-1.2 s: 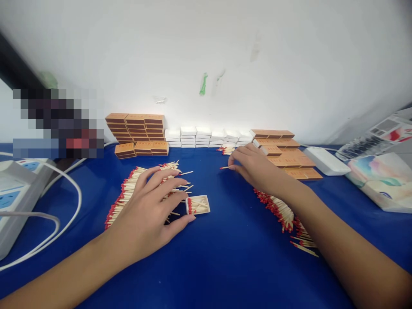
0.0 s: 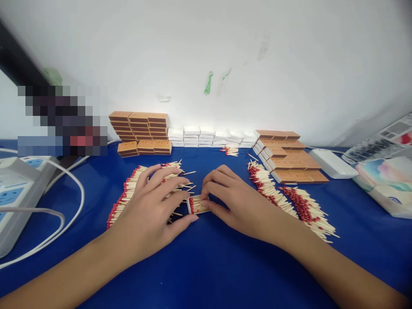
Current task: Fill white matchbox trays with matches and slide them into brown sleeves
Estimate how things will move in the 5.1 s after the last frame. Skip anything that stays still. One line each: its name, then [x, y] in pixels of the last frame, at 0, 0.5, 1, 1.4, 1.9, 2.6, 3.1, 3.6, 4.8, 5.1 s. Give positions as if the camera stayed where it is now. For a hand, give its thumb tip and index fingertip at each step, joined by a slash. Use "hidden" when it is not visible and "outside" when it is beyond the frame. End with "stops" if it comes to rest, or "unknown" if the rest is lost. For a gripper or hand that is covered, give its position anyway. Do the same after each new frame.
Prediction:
pinch of red-tipped matches: hidden hidden hidden hidden [231, 157] [229, 159] [229, 160] [222, 167] hidden hidden
right hand: [205, 198]/[203, 203] [208, 201]/[205, 209] [201, 203]/[203, 208] [207, 195]/[207, 199] [236, 158]/[235, 158] [233, 160]/[234, 164] [232, 160]/[232, 162] [227, 166]/[229, 169] [232, 159]/[234, 163] [234, 156]/[233, 155]

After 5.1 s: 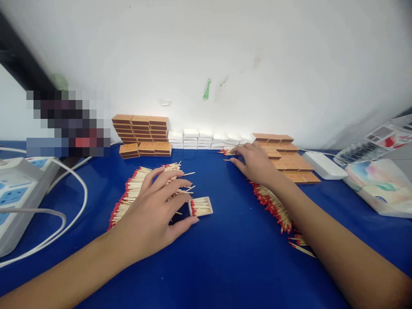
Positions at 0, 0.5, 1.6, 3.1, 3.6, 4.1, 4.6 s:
pinch of red-tipped matches: [228, 160] [229, 160] [224, 160] [197, 201] [198, 203] [200, 205] hidden
right hand: [232, 158]/[231, 157] [233, 160]/[235, 162] [229, 160]/[230, 163] [202, 201]/[202, 205] [203, 202]/[204, 205] [202, 200]/[205, 204] [205, 207]/[206, 210]

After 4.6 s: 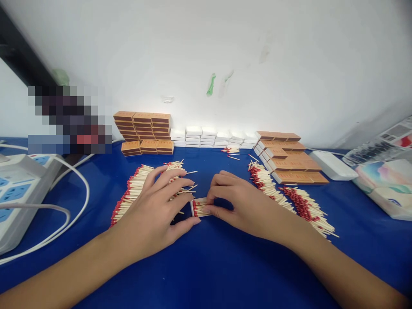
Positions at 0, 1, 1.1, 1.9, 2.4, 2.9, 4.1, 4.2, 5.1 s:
pinch of red-tipped matches: hidden hidden hidden hidden hidden [232, 157] [203, 198] [200, 201] hidden
right hand: [207, 206]/[209, 210] [210, 202]/[212, 207] [210, 200]/[213, 206] [206, 208]/[206, 213] [206, 204]/[203, 211] [236, 158]/[232, 156] [212, 189]/[211, 196] [208, 194]/[207, 201] [236, 158]/[233, 155]

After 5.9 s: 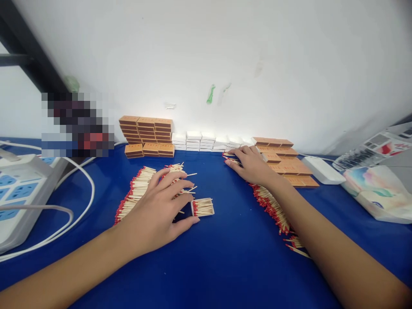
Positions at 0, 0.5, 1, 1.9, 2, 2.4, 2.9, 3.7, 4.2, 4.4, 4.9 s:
small pile of red-tipped matches: [229, 156] [230, 159] [229, 168] stops
pinch of red-tipped matches: hidden hidden hidden [234, 181] [233, 180] [230, 182] [222, 180] [202, 202] hidden hidden hidden
right hand: [226, 161]/[227, 155] [227, 161]/[229, 160] [237, 168]/[238, 170] [235, 178]/[238, 181] [235, 178]/[240, 183] [235, 183]/[237, 185] [226, 180]/[227, 183] [210, 199]/[209, 203] [232, 171]/[232, 175] [233, 176]/[233, 179] [236, 179]/[241, 183]

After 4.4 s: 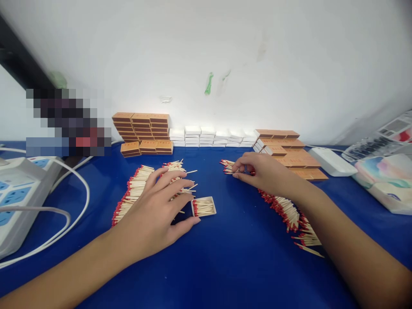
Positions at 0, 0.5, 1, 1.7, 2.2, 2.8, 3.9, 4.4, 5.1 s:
pinch of red-tipped matches: hidden [234, 175] [233, 175] [229, 175] [200, 203] hidden hidden hidden hidden
pinch of red-tipped matches: hidden hidden hidden hidden hidden [228, 171] [228, 172] [204, 201] hidden
right hand: [234, 173]/[235, 176] [238, 175]/[243, 179] [240, 172]/[243, 179] [233, 174]/[238, 180] [207, 205]/[208, 209] [235, 171]/[235, 174] [234, 170]/[236, 175] [210, 196]/[210, 201] [235, 168]/[237, 173]

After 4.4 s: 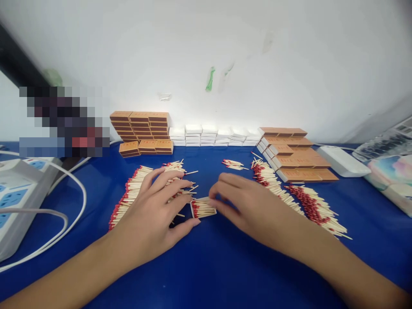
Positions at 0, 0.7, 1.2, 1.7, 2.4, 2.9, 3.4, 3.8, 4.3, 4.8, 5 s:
pinch of red-tipped matches: hidden [233, 168] [232, 169] [211, 191] hidden hidden hidden hidden hidden hidden hidden
pinch of red-tipped matches: hidden hidden hidden hidden hidden [234, 168] [232, 168] [232, 168] [231, 167] [221, 174] [205, 200]
right hand: [212, 198]/[212, 203] [238, 167]/[240, 173] [238, 168]/[241, 174] [219, 188]/[219, 192] [237, 167]/[235, 169] [244, 169]/[248, 173] [242, 165]/[242, 170] [238, 169]/[241, 173] [236, 167]/[239, 170] [229, 174]/[230, 179] [214, 194]/[215, 199]

